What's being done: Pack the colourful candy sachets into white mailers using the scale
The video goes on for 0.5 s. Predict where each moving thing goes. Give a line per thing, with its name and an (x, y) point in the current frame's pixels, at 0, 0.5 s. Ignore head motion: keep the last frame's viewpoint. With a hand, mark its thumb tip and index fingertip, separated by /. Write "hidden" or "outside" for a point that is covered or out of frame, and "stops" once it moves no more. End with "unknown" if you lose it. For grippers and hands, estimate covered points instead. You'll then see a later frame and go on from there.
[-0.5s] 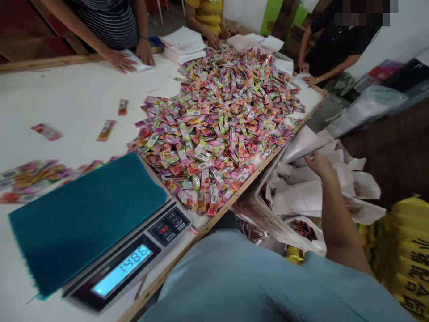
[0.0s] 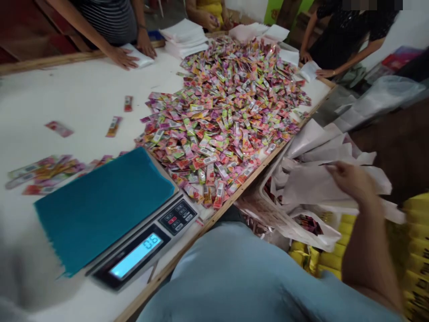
white bubble mailer: (271, 184) (155, 164)

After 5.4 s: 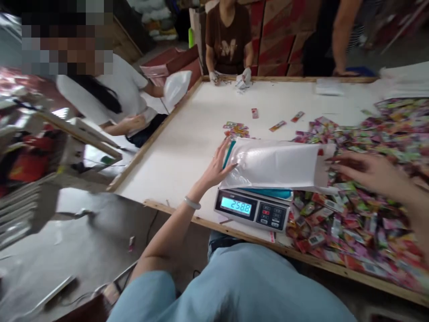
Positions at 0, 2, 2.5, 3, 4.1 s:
white bubble mailer: (276, 165) (285, 165) (278, 162) (283, 163) (287, 164)
left hand: (236, 165)/(231, 138) (252, 164)/(250, 140) (246, 161)/(247, 140) (240, 161)/(241, 140) (258, 166)/(261, 138)

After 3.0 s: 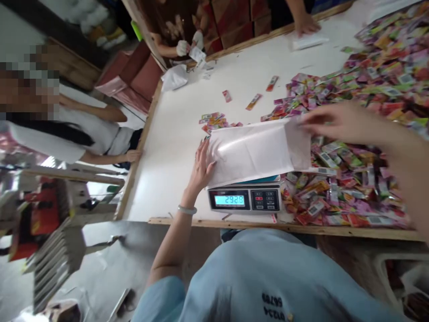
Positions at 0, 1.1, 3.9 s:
left hand: (215, 163)/(209, 140) (230, 165)/(223, 135) (190, 115)/(163, 78)
right hand: (297, 137)/(293, 133) (272, 149)/(263, 139) unknown

